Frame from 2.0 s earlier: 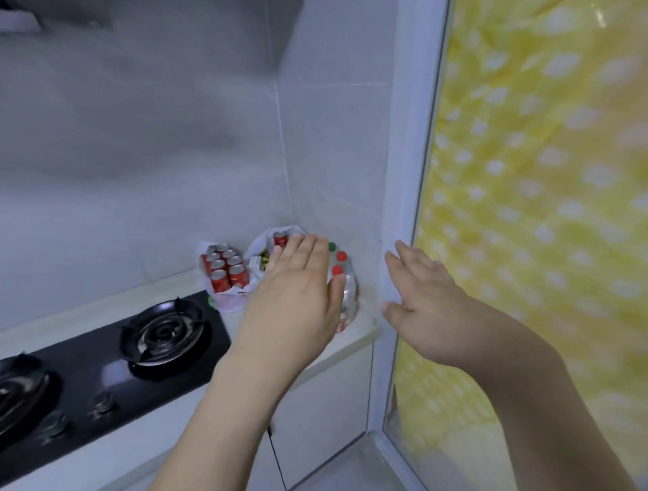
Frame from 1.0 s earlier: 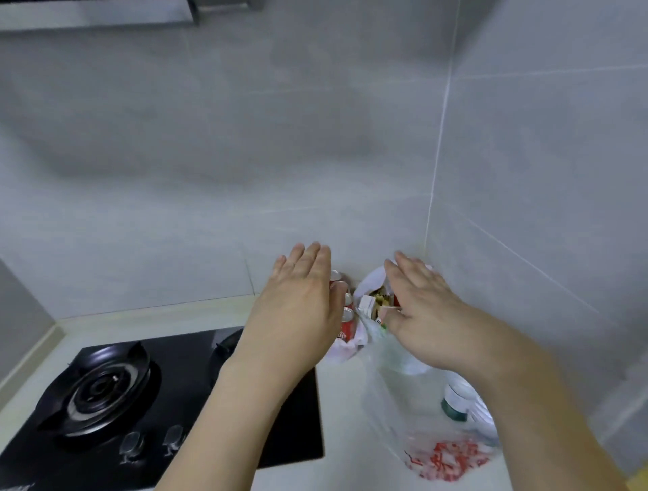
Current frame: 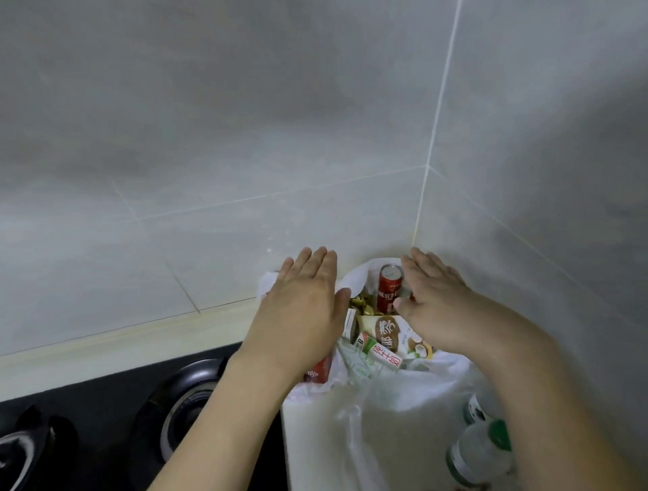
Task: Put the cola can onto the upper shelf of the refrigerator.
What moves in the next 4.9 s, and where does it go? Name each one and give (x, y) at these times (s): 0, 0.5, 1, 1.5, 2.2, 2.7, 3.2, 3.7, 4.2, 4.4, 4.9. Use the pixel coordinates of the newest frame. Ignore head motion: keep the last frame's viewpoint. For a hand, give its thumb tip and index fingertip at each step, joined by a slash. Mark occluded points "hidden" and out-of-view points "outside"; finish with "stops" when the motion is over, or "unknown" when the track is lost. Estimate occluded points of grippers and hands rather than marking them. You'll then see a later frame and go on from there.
green-capped water bottle: (480, 453) (480, 453) (480, 453) (463, 443) (435, 417) (338, 392) outside outside hidden hidden hidden
green-capped water bottle: (482, 407) (482, 407) (482, 407) (501, 397) (488, 383) (446, 347) outside outside hidden hidden hidden
left hand: (345, 282)/(331, 242) (469, 329)/(460, 283) (518, 430)/(481, 411) (486, 425)/(457, 408) (449, 385)/(444, 383) (326, 328)/(327, 337) outside unknown
right hand: (396, 289)/(402, 247) (524, 350)/(533, 306) (527, 383)/(514, 366) (507, 381)/(514, 379) (477, 363)/(485, 358) (445, 276)/(450, 270) (122, 407)/(161, 394) outside unknown

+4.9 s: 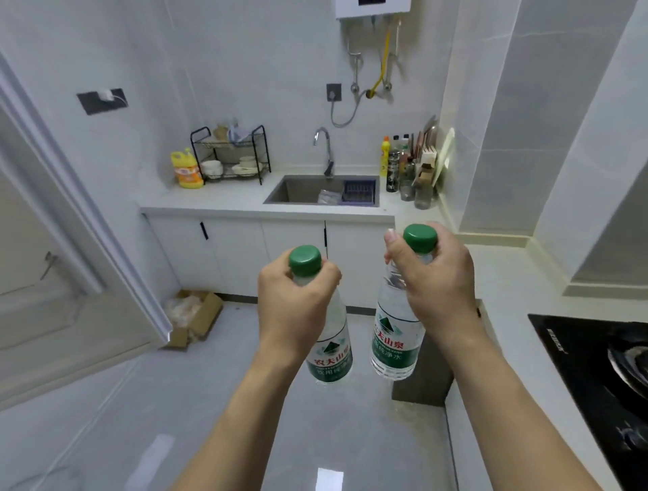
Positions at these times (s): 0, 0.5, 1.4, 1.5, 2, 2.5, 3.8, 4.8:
green-capped water bottle: (328, 324) (193, 353) hidden hidden hidden hidden hidden hidden
green-capped water bottle: (401, 309) (272, 302) outside outside outside outside outside hidden
left hand: (332, 266)/(327, 276) (181, 292)/(180, 305) unknown
right hand: (390, 231)/(394, 247) (236, 235)/(248, 250) outside outside outside outside unknown

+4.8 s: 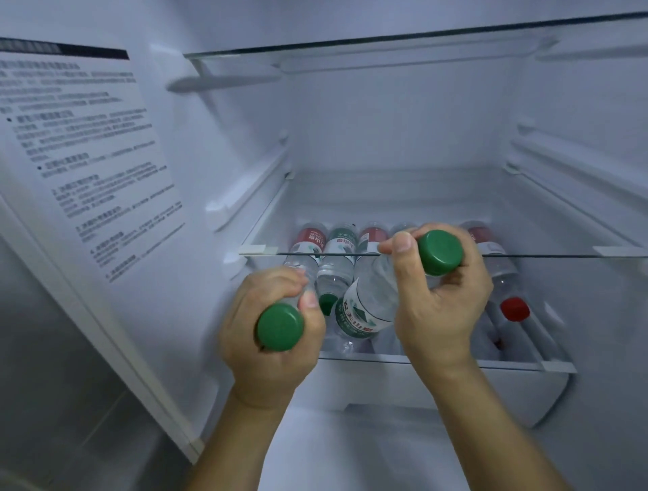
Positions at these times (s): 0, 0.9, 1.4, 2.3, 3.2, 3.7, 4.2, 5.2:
green-capped water bottle: (295, 294) (293, 290) (315, 262) (320, 233) stops
green-capped water bottle: (380, 292) (368, 311) (399, 305) (426, 320) (369, 272) (364, 238) (365, 238) (357, 248)
left hand: (300, 285)/(302, 288) (306, 315)/(294, 289) (332, 288)/(313, 256) (355, 277)/(364, 281) (355, 276)/(369, 257) (334, 271)/(360, 253) (350, 252)/(366, 257) (290, 344)/(261, 284)
right hand: (408, 229)/(412, 240) (391, 272)/(393, 271) (426, 262)/(425, 263) (417, 309)/(425, 297) (362, 314)/(375, 269) (354, 271)/(373, 237) (361, 273)/(378, 241) (331, 341)/(356, 279)

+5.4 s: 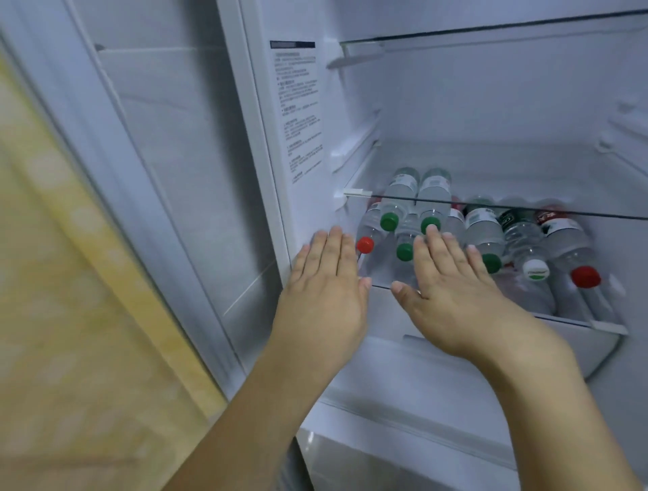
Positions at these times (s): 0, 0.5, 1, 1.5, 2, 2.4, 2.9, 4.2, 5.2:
left hand: (364, 270)/(344, 222) (242, 327)/(193, 267) outside unknown
right hand: (395, 274)/(419, 230) (297, 332)/(310, 262) outside/(95, 388) outside unknown

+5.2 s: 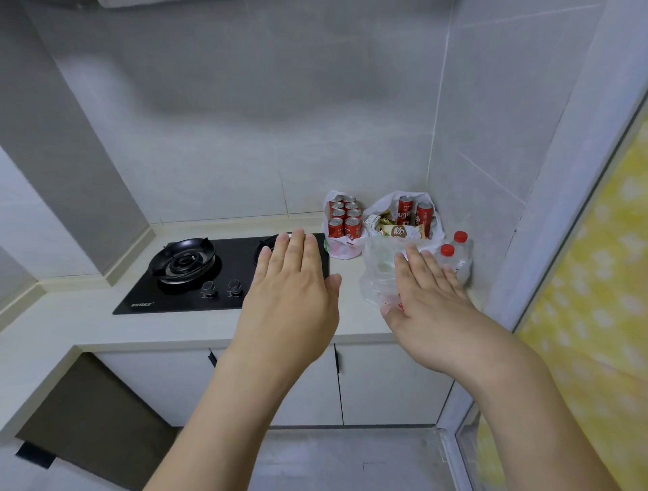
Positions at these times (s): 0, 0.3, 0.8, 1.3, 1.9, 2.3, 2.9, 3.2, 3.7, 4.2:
red-capped water bottle: (444, 263) (444, 263) (444, 263) (444, 263) (444, 263) (444, 263) (427, 261) (418, 260) (388, 223) (349, 169)
red-capped water bottle: (460, 255) (460, 255) (460, 255) (460, 255) (460, 255) (454, 251) (445, 246) (438, 249) (413, 220) (385, 165)
left hand: (332, 267)/(307, 224) (337, 235)/(317, 200) (344, 196)/(331, 171) (399, 181)/(389, 161) (436, 240)/(423, 224) (451, 252)/(436, 252) (420, 239)/(413, 244) (408, 238)/(404, 243) (383, 202)/(378, 204) (338, 135)/(337, 137)
right hand: (385, 295)/(400, 242) (381, 261)/(395, 218) (378, 220)/(391, 189) (434, 200)/(443, 179) (452, 225)/(455, 217) (456, 240)/(455, 239) (442, 233)/(449, 233) (427, 228)/(434, 230) (411, 202)/(415, 201) (385, 136)/(389, 140)

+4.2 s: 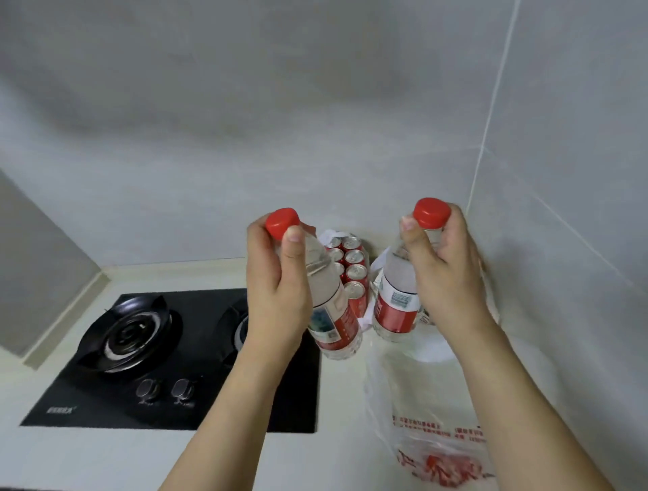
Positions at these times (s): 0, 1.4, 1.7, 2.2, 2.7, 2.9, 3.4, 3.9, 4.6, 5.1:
red-capped water bottle: (322, 294) outside outside hidden hidden hidden hidden hidden hidden hidden
red-capped water bottle: (404, 278) (49, 360) outside outside hidden hidden hidden hidden hidden hidden
left hand: (293, 226)/(296, 221) outside outside unknown
right hand: (404, 216)/(413, 220) outside/(12, 291) outside outside unknown

